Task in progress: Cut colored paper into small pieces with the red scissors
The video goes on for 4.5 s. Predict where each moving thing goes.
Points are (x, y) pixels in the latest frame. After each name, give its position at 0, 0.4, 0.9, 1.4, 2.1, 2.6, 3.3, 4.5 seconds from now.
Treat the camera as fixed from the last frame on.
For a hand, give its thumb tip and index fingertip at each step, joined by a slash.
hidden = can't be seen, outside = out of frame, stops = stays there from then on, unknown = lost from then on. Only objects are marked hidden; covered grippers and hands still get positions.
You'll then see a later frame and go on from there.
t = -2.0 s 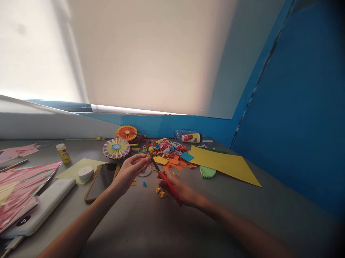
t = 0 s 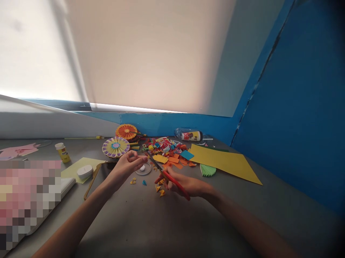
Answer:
red and yellow handled scissors: (165, 173) (164, 173) (164, 173) (164, 173) (163, 172) (163, 172) (170, 162) (169, 161)
left hand: (148, 157)/(138, 158) (148, 160)/(138, 160) (148, 159)/(136, 160) (148, 160)/(135, 160) (148, 159)/(137, 158) (147, 159)/(136, 158) (132, 175)/(134, 178) (155, 179)/(156, 179)
right hand: (164, 186)/(161, 182) (162, 186)/(160, 182) (161, 184)/(160, 182) (164, 186)/(162, 183) (161, 184)/(164, 180) (162, 180)/(163, 180) (169, 158)/(168, 166) (165, 163)/(170, 168)

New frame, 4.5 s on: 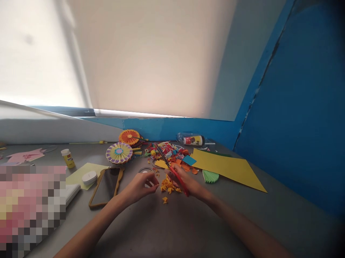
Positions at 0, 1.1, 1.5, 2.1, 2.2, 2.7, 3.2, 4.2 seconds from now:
red and yellow handled scissors: (171, 169) (170, 169) (173, 165) (177, 166) (176, 165) (163, 180) stops
small yellow-orange paper scrap: (159, 186) (158, 176) (158, 174) (161, 173) (161, 173) (147, 157) (151, 164) (150, 163)
left hand: (158, 186)/(159, 187) (163, 181)/(162, 183) (161, 179)/(159, 179) (160, 174)/(163, 176) (160, 173)/(163, 175) (146, 159)/(149, 161) (152, 164)/(151, 169) (150, 165)/(153, 167)
right hand: (168, 172)/(173, 176) (164, 170)/(162, 175) (163, 174)/(161, 171) (163, 170)/(162, 168) (163, 170)/(162, 166) (160, 194)/(158, 182) (163, 190)/(158, 186) (160, 184)/(164, 187)

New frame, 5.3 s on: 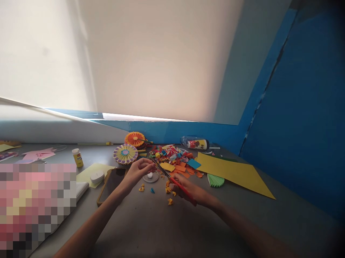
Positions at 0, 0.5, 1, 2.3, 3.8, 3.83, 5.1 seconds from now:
red and yellow handled scissors: (172, 180) (172, 179) (175, 174) hidden (176, 172) (176, 171) (170, 184)
small yellow-orange paper scrap: hidden hidden hidden (168, 182) (168, 179) (168, 178) (160, 165)
left hand: (155, 164)/(155, 164) (155, 163)/(157, 165) (152, 171)/(151, 175) (169, 181)/(168, 187) (167, 180)/(167, 181) (167, 180)/(167, 181) (161, 167)/(160, 176)
right hand: (170, 185)/(174, 187) (169, 183)/(174, 186) (170, 176)/(177, 179) unknown

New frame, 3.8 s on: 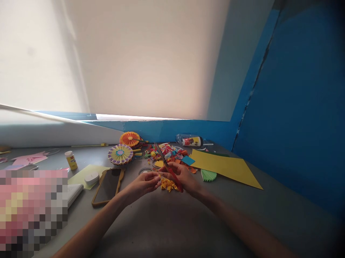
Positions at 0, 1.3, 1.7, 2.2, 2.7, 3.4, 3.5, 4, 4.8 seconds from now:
red and yellow handled scissors: (168, 168) (163, 181) (163, 180) (162, 179) (162, 179) (163, 177) (166, 172) (172, 164) (177, 159)
small yellow-orange paper scrap: (161, 176) (153, 163) (152, 162) (150, 162) (147, 161) (147, 161) hidden hidden hidden
left hand: (160, 177)/(161, 178) (154, 165)/(153, 173) (152, 164)/(152, 173) (149, 162)/(149, 171) (148, 162)/(148, 170) (147, 161)/(147, 168) (146, 161)/(144, 169) (147, 172)/(144, 179) (163, 186)/(164, 185)
right hand: (165, 174)/(164, 170) (159, 188)/(159, 187) (160, 183)/(160, 186) (160, 182)/(160, 187) (161, 184)/(160, 186) (161, 182)/(163, 184) (164, 170)/(166, 179) (172, 163)/(172, 173) (176, 159)/(174, 165)

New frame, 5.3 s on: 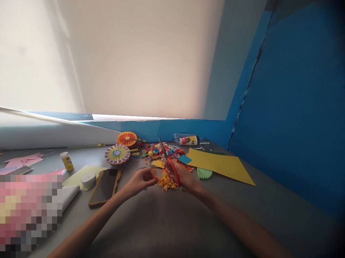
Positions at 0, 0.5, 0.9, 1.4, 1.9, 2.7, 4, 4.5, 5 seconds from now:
red and yellow handled scissors: (169, 162) (164, 167) (170, 168) (171, 168) (177, 163) (170, 169) (158, 179) stops
small yellow-orange paper scrap: (158, 179) (152, 169) (156, 171) (154, 207) (153, 209) (153, 176) (148, 167) stops
left hand: (159, 180)/(157, 180) (152, 169)/(155, 171) (152, 172)/(156, 172) (153, 173)/(156, 172) (154, 210)/(154, 208) (154, 179)/(151, 172) (145, 165)/(148, 164) stops
right hand: (168, 163)/(169, 168) (163, 167)/(161, 172) (161, 171)/(157, 173) (162, 172)/(157, 170) (169, 164)/(167, 163) (160, 177)/(156, 172) (156, 196)/(153, 184) (152, 187)/(154, 186) (156, 190)/(150, 187)

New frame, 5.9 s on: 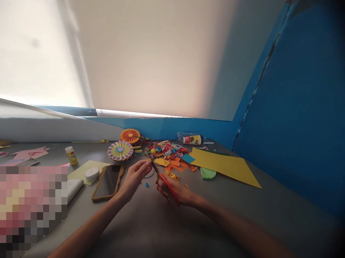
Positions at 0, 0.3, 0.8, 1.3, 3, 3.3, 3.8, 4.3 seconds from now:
red and yellow handled scissors: (160, 176) (160, 176) (161, 175) (161, 175) (171, 163) (171, 165) (174, 166) (168, 168)
small yellow-orange paper scrap: hidden hidden hidden hidden (163, 179) (163, 170) (160, 170) (153, 160)
left hand: (149, 163)/(151, 162) (150, 164)/(152, 164) (148, 162)/(150, 165) (145, 160)/(148, 162) (164, 181)/(165, 183) (162, 173)/(163, 171) (160, 172)/(160, 171) (152, 162)/(153, 160)
right hand: (159, 183)/(159, 187) (159, 185)/(160, 185) (159, 182)/(164, 184) (158, 182)/(163, 185) (170, 162)/(168, 168) (165, 167)/(166, 169) (164, 171)/(164, 172) (163, 173)/(163, 172)

